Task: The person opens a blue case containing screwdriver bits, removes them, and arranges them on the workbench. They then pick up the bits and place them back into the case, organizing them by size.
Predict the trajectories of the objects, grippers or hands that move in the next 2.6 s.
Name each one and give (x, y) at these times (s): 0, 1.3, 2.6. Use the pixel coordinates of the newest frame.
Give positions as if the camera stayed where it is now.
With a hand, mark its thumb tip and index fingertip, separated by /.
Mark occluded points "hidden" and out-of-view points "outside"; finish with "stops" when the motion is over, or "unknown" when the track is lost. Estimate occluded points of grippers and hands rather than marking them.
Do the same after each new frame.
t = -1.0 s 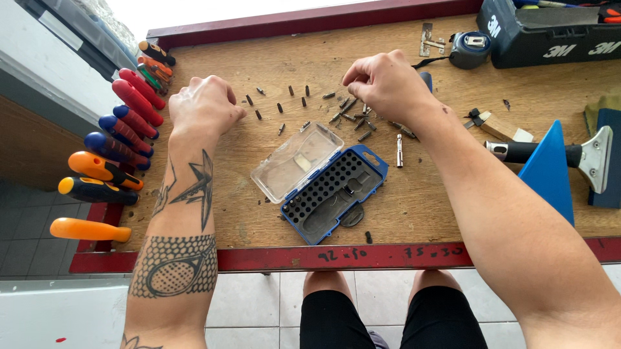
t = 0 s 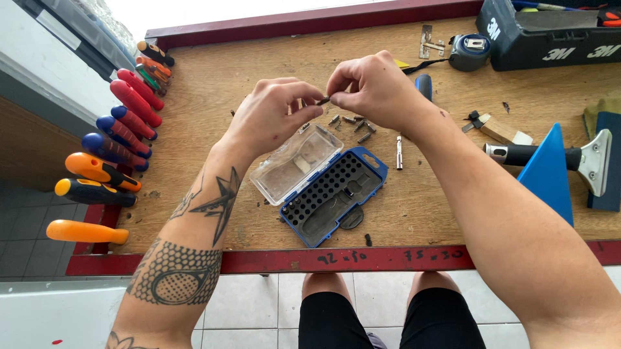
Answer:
left hand: (320, 109)/(321, 101) (318, 104)/(312, 109) (290, 96)/(277, 32)
right hand: (335, 99)/(330, 99) (386, 94)/(380, 93) (408, 92)/(398, 98)

